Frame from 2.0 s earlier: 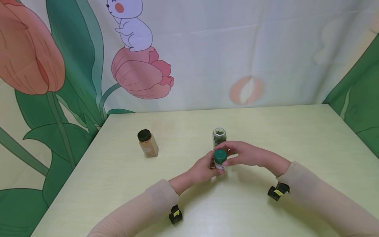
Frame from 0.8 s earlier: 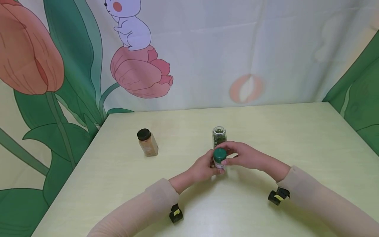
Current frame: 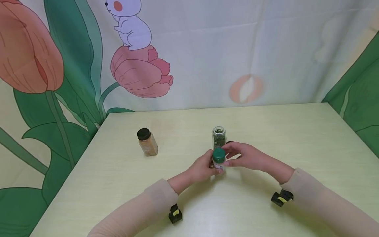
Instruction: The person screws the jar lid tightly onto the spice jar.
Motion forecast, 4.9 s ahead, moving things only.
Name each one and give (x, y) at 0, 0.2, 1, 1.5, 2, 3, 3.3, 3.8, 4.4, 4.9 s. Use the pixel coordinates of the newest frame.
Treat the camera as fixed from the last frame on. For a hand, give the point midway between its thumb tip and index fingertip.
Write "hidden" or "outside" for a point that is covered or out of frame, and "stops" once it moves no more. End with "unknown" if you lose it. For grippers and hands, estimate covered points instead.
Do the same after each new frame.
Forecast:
small spice bottle with green cap: (219, 160) (219, 159) (213, 159) (210, 158) (208, 158) (202, 156) (200, 155) (196, 152) (193, 150) (188, 147)
left hand: (214, 158) (214, 158) (209, 158) (207, 158) (205, 157) (199, 154) (198, 153) (195, 152) (191, 149) (186, 146)
right hand: (214, 153) (215, 154) (219, 156) (220, 157) (222, 158) stops

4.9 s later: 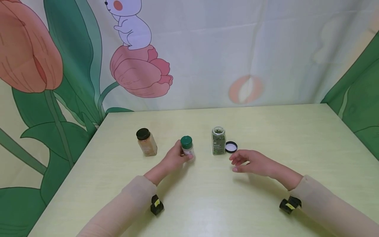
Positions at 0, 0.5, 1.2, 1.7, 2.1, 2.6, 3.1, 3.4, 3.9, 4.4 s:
small spice bottle with green cap: (188, 147) (182, 143) (177, 140) (173, 139) (171, 139) stops
left hand: (186, 146) (181, 143) (176, 141) (174, 140) (172, 139) (170, 139) (170, 139) (170, 140) (165, 143) (170, 153)
right hand: (222, 160) (223, 159) (224, 159) (223, 159) (224, 159) (224, 159) (224, 159) (224, 158) (225, 157) (229, 155)

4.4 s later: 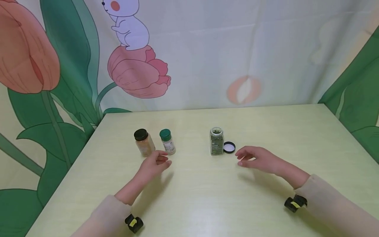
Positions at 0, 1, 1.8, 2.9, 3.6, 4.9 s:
left hand: (168, 154) (192, 145) (204, 136) (210, 133) (211, 135) (211, 136)
right hand: (227, 156) (226, 148) (226, 141) (222, 142) stops

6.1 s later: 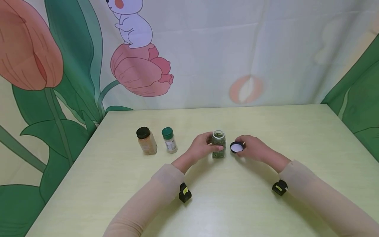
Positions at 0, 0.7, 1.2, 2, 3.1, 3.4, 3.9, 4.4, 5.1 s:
glass jar of green herbs: (219, 144) (220, 148) (220, 151) (221, 157) (222, 162) (222, 164) stops
black jar lid with white lining: (237, 147) (238, 149) (239, 151) (240, 150) (241, 154) (241, 155) (240, 157) (239, 157) (239, 154)
left hand: (213, 138) (214, 142) (214, 145) (215, 150) (217, 156) (218, 157) stops
right hand: (226, 145) (227, 147) (228, 149) (228, 147) (228, 152) stops

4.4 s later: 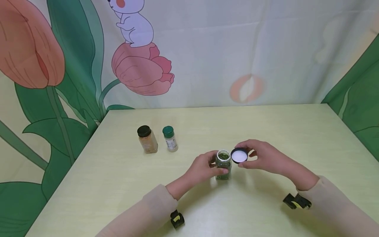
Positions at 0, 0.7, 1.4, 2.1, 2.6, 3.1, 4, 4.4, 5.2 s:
black jar lid with white lining: (239, 155) (239, 153) (232, 149) (223, 154) stops
right hand: (227, 154) (226, 151) (221, 148) (215, 150) (215, 150) stops

